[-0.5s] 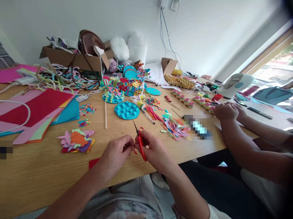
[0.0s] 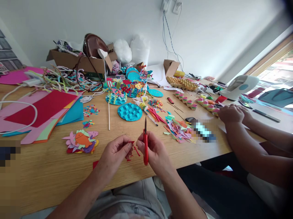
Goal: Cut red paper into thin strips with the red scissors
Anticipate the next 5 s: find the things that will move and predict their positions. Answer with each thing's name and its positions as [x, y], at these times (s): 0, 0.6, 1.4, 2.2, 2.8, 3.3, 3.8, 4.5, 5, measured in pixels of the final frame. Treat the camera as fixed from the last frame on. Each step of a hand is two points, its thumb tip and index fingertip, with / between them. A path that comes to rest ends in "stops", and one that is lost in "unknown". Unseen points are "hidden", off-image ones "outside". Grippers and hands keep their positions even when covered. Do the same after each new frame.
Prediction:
red-handled scissors: [146, 145] [140, 161] [142, 164] [145, 152] [139, 146] [141, 160] [139, 163] stops
left hand: [134, 143]/[134, 149] [132, 144]/[133, 150] [131, 144]/[131, 148] [131, 145]/[130, 149] [132, 149]/[133, 153] [129, 144]/[129, 149] stops
right hand: [135, 143]/[140, 145] [133, 158]/[142, 163] [135, 162]/[147, 168] [137, 152]/[142, 154] [136, 148]/[135, 147] [133, 157]/[140, 161] [131, 162]/[141, 165] [133, 162]/[146, 167] [131, 163]/[142, 165]

